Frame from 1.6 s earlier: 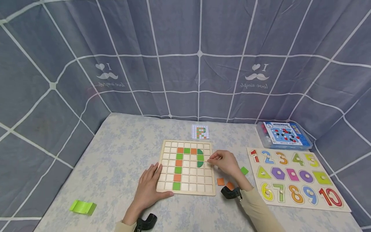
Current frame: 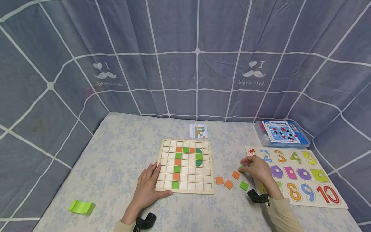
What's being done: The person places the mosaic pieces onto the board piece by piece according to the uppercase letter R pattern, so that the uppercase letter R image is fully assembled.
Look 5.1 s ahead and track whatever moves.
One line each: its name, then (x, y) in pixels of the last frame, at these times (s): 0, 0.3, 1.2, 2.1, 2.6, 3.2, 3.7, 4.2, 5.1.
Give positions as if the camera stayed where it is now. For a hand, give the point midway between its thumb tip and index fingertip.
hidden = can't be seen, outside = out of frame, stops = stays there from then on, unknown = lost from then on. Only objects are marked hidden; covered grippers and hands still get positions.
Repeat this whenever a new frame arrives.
green square tile: (241, 169) (242, 168) (237, 162) (189, 161) (185, 162) stops
right hand: (239, 167) (240, 169) (233, 164) (187, 160) (183, 162) (184, 163) (185, 163) (206, 157) (231, 164)

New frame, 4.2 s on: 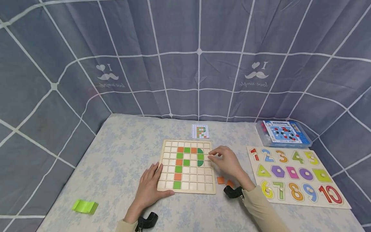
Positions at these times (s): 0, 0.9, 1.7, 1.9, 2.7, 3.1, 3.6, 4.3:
orange square tile: (237, 175) (237, 175) (237, 175) (237, 174) (235, 172) (213, 164) (195, 161) (193, 162)
right hand: (207, 157) (232, 164) (234, 173) (234, 174) (231, 174) (210, 165) (192, 162) (192, 162)

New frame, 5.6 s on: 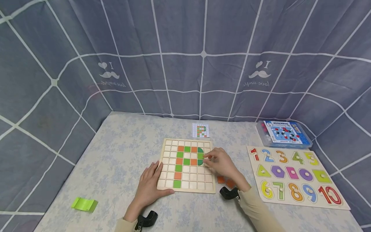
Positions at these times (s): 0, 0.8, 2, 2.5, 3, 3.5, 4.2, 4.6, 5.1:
orange square tile: (221, 180) (221, 180) (220, 179) (221, 177) (202, 167) (187, 168) stops
right hand: (201, 160) (216, 168) (217, 179) (218, 180) (199, 170) (185, 168) (184, 168) (184, 169) (190, 169)

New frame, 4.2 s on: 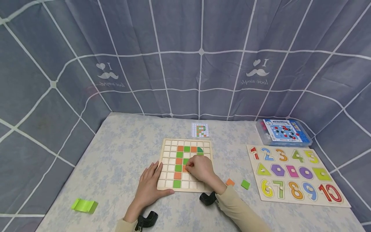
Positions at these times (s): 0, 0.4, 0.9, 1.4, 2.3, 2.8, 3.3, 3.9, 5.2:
green square tile: (245, 184) (245, 184) (245, 184) (245, 184) (245, 184) (245, 183) (246, 183) (245, 183) (194, 175)
right hand: (184, 168) (184, 169) (189, 169) (211, 167) (236, 177) (239, 181) (240, 185) (240, 185) (191, 177)

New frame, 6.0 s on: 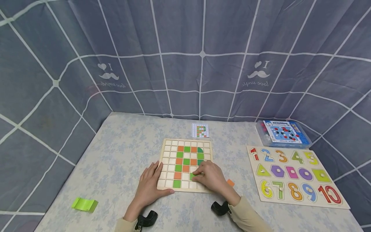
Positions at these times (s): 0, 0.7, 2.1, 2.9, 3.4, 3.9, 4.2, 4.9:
orange square tile: (231, 183) (231, 183) (231, 183) (230, 184) (230, 183) (228, 181) (217, 180) (201, 181)
right hand: (191, 178) (195, 176) (221, 184) (223, 186) (224, 184) (222, 182) (214, 184) (197, 184)

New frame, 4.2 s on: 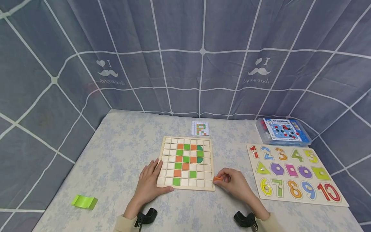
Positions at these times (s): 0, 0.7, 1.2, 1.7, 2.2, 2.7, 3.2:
orange square tile: (217, 179) (201, 179) (201, 180) (200, 183) stops
right hand: (214, 182) (197, 182) (197, 182) (198, 182) (198, 183) (196, 184) (195, 184)

